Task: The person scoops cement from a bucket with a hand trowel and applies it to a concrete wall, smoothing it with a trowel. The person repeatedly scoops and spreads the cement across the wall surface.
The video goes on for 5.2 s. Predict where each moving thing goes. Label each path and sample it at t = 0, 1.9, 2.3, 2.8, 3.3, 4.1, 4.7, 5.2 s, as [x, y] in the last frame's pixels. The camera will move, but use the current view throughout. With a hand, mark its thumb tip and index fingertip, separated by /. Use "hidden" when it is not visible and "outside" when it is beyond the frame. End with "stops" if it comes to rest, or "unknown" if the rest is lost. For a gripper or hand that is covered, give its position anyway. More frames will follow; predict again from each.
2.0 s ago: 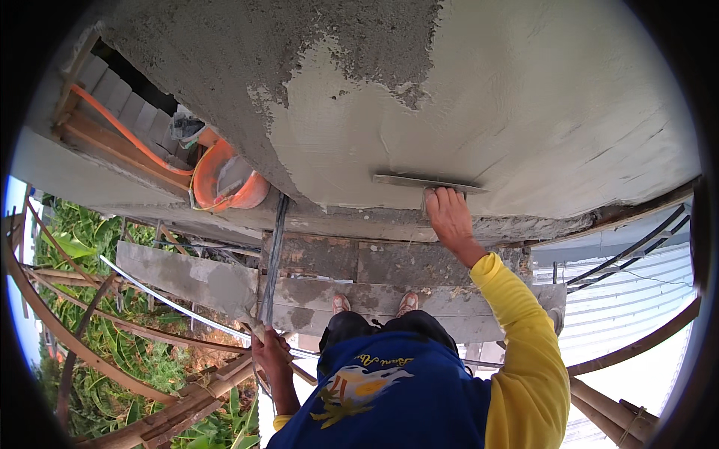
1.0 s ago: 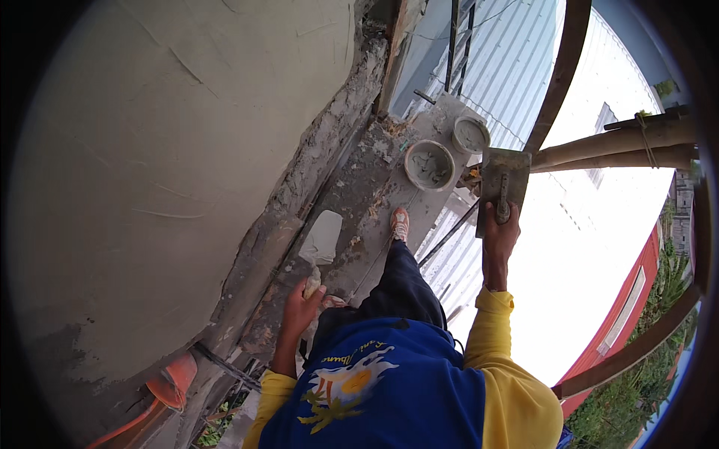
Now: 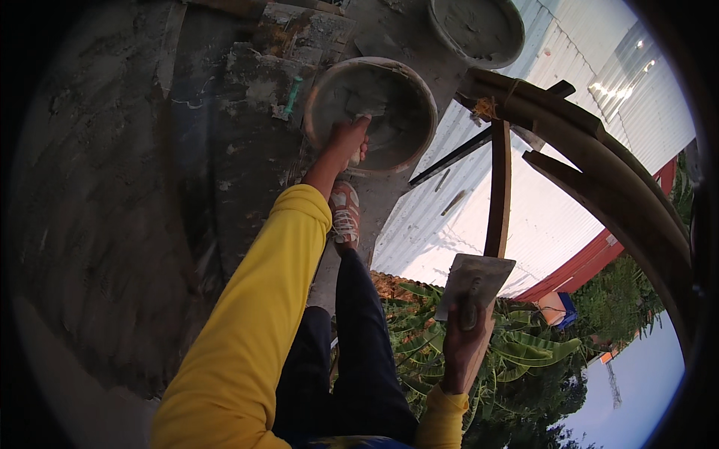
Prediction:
rectangular steel finishing trowel: [474, 288] outside [199, 400] [189, 401] outside outside [197, 396] [193, 404]
wooden-handled scooping trowel: [364, 116] outside outside [260, 447] [253, 448] outside stops
left hand: [368, 118]/[366, 133] outside outside [273, 446]/[272, 444] [265, 448]/[263, 444] outside/[273, 448] stops
right hand: [452, 307]/[469, 295] outside [215, 398]/[202, 402] [207, 399]/[190, 403] outside outside/[171, 446] [216, 398]/[199, 395] [210, 404]/[193, 405]

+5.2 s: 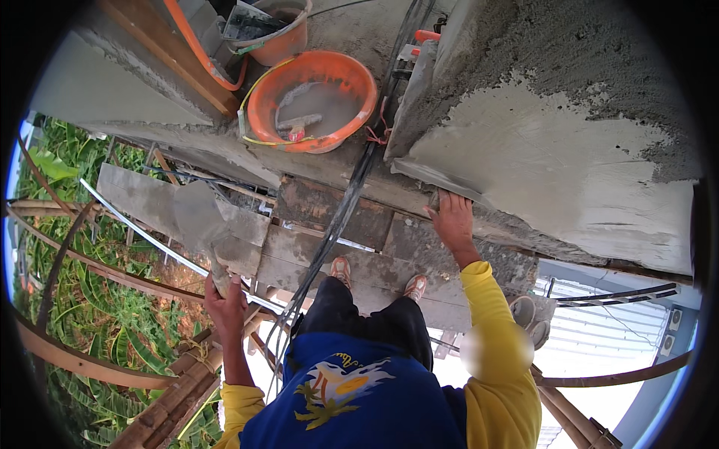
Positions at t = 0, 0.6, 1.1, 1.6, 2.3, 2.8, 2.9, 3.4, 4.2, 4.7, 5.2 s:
rectangular steel finishing trowel: [438, 186] [641, 132] [495, 124] [451, 184] hidden [554, 80] [587, 130] [504, 155] [601, 79] [471, 190] [597, 92]
wooden-handled scooping trowel: [204, 229] [208, 217] [186, 206] [194, 214] [206, 201] [202, 186] [195, 197] [222, 191] [221, 182] [195, 199] [207, 195]
left hand: [236, 277]/[228, 268] [239, 262]/[229, 250] [219, 259]/[209, 246] [229, 260]/[222, 252] [239, 249]/[231, 239] [232, 240]/[224, 229] [225, 250]/[217, 238] [248, 245]/[239, 231] [245, 236]/[241, 226] [225, 249]/[218, 240] [233, 247]/[228, 242]
right hand: [426, 209]/[441, 188] [596, 173]/[634, 154] [459, 139]/[480, 138] [446, 208]/[456, 191] unknown

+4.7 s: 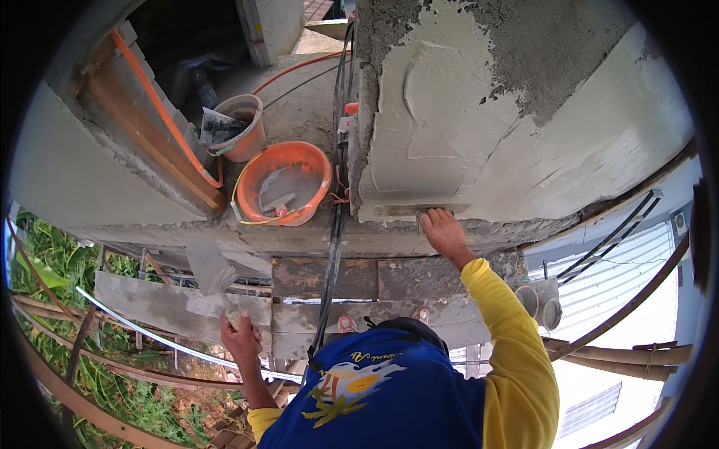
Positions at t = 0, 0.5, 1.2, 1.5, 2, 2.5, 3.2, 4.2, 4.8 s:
rectangular steel finishing trowel: [421, 211] [458, 99] [550, 155] [452, 205] [469, 161] [500, 162] [464, 204] [465, 212] [540, 157]
wooden-handled scooping trowel: [212, 276] [222, 271] [235, 267] [260, 288] [272, 293] [267, 296] [280, 321] [273, 312] [317, 305]
left hand: [245, 312]/[238, 307] [252, 308]/[246, 306] [270, 307]/[261, 302] [297, 322]/[290, 319] [311, 326]/[302, 322] [307, 326]/[291, 319] [326, 349]/[314, 346] [313, 342]/[303, 339] [356, 335]/[348, 335]
right hand: [428, 226]/[424, 216] [459, 131]/[464, 111] [534, 157]/[539, 162] [451, 236]/[462, 211] [463, 197]/[471, 166] [488, 200]/[506, 169] [461, 232]/[466, 205] [460, 237]/[465, 213] [533, 190]/[547, 165]

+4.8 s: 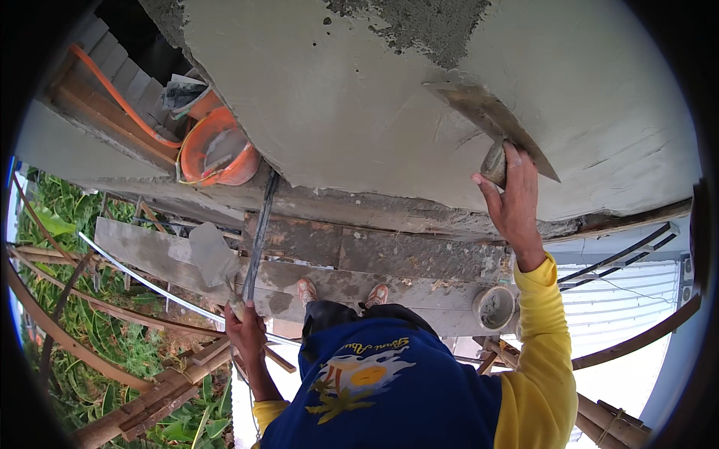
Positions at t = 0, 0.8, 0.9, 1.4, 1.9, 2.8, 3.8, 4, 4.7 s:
rectangular steel finishing trowel: [494, 130] [389, 162] [431, 160] [440, 186] [345, 93] [488, 167] outside [426, 121] [367, 167]
wooden-handled scooping trowel: [218, 265] [218, 247] [216, 247] [223, 238] [207, 251] [216, 247] [213, 254] [220, 246] [262, 230]
left hand: [249, 301]/[245, 299] [245, 286]/[238, 279] [243, 288]/[236, 281] [247, 282]/[240, 273] [233, 290]/[226, 282] [243, 286]/[237, 280] [238, 288]/[233, 281] [243, 285]/[238, 278] [263, 272]/[261, 266]
right hand: [477, 176]/[503, 142] [389, 193]/[391, 170] [423, 184]/[437, 168] [433, 221]/[434, 195] [337, 139]/[347, 96] [476, 196]/[496, 181] [410, 74]/[460, 39] [407, 157]/[426, 144] [366, 199]/[371, 177]

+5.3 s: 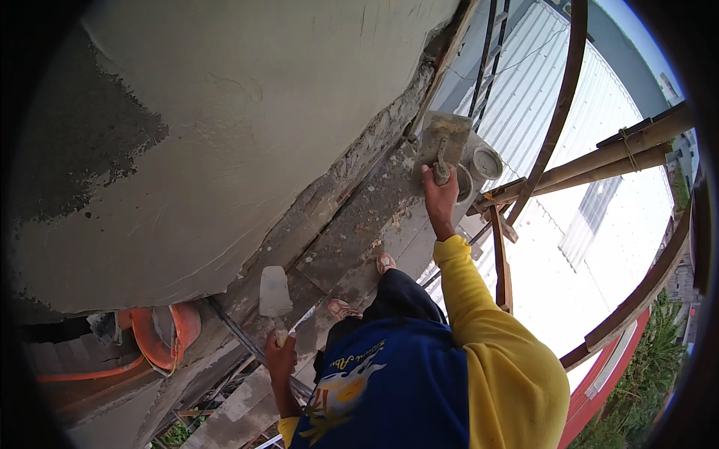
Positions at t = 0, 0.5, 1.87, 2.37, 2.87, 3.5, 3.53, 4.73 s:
rectangular steel finishing trowel: [443, 147] [502, 236] [488, 245] [491, 204] [474, 119] [307, 87] [290, 89] [250, 126]
wooden-handled scooping trowel: [275, 301] [410, 192] [448, 193] [466, 163] [439, 91] [147, 284] [143, 287] [182, 365]
left hand: [292, 334]/[287, 334] [405, 207]/[390, 207] [434, 192]/[433, 189] [446, 174]/[445, 166] [395, 130]/[402, 104] [186, 323]/[157, 313] [186, 334]/[158, 326] [239, 390]/[218, 390]
right hand: [425, 168]/[435, 166] [494, 235]/[499, 240] [488, 244]/[485, 251] [481, 214]/[491, 206] [470, 142]/[480, 121] [313, 127]/[314, 88] [299, 137]/[296, 97] [287, 160]/[252, 129]

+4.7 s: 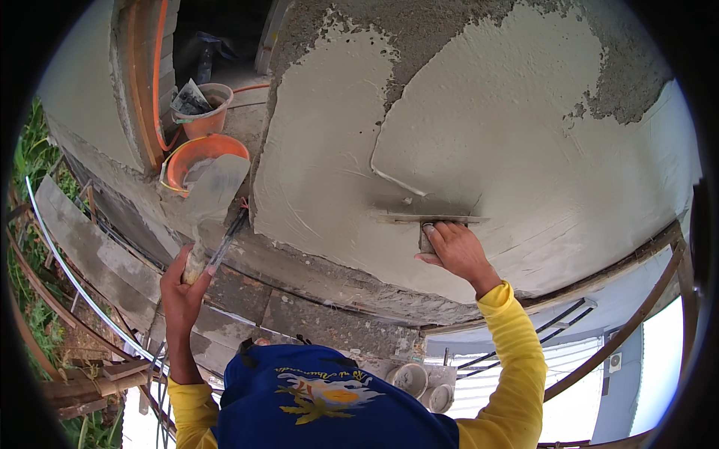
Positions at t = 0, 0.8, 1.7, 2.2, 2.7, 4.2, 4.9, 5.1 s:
rectangular steel finishing trowel: [434, 221] [644, 98] [369, 138] [499, 57] [516, 157] [448, 216] [401, 244] [478, 185]
wooden-handled scooping trowel: [213, 204] [186, 210] [184, 208] [155, 206] [179, 196] [222, 213] [225, 239] [219, 238]
left hand: [206, 270]/[194, 247] [193, 273]/[182, 249] [193, 276]/[184, 257] [156, 263]/[151, 248] [175, 262]/[171, 243] [218, 280]/[210, 257] [225, 300]/[214, 276] [219, 296]/[212, 275]
right hand: [421, 253]/[432, 223] [653, 101]/[637, 97] [360, 176]/[376, 152] [473, 88]/[501, 79] [504, 167]/[512, 166] [433, 230]/[450, 225] [402, 263]/[403, 252] [466, 211]/[486, 200]

